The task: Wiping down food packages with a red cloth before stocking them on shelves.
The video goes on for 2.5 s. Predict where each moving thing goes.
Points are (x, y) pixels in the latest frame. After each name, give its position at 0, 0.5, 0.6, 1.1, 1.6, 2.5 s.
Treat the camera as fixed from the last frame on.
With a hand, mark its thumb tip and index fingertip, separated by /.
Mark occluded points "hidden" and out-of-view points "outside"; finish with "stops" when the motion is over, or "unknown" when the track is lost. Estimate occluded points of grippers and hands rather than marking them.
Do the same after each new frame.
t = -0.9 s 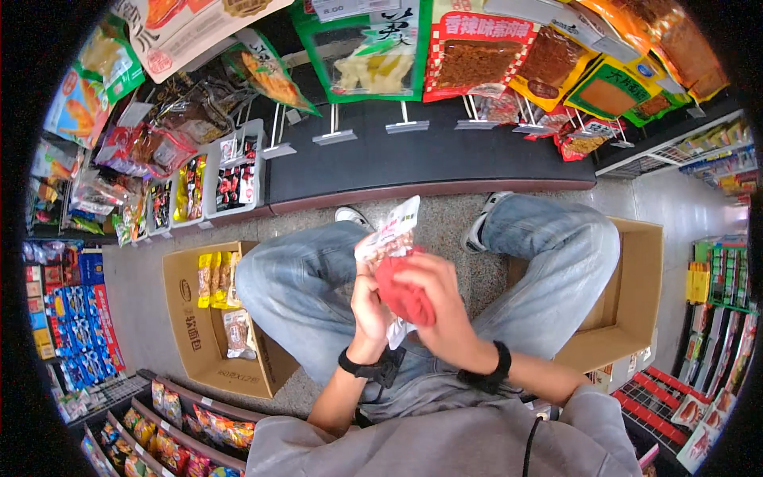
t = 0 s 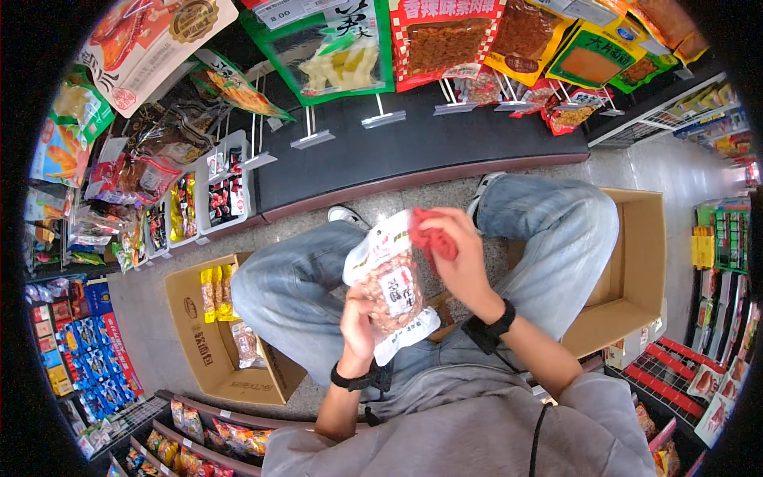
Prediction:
clear and white bag of peanuts: (391, 287) (369, 256) (359, 265) (353, 280) (400, 274) (417, 302)
red cloth: (433, 235) (377, 281) (392, 307) (443, 262) (453, 255) (436, 260)
left hand: (365, 302)/(384, 259) (347, 276)/(365, 247) (327, 273)/(350, 241) (309, 279)/(334, 248) (368, 276)/(330, 248) (378, 296)/(413, 266)
right hand: (434, 244)/(423, 228) (390, 310)/(370, 266) (394, 335)/(367, 302) (449, 257)/(440, 230) (428, 286)/(429, 240) (428, 275)/(425, 244)

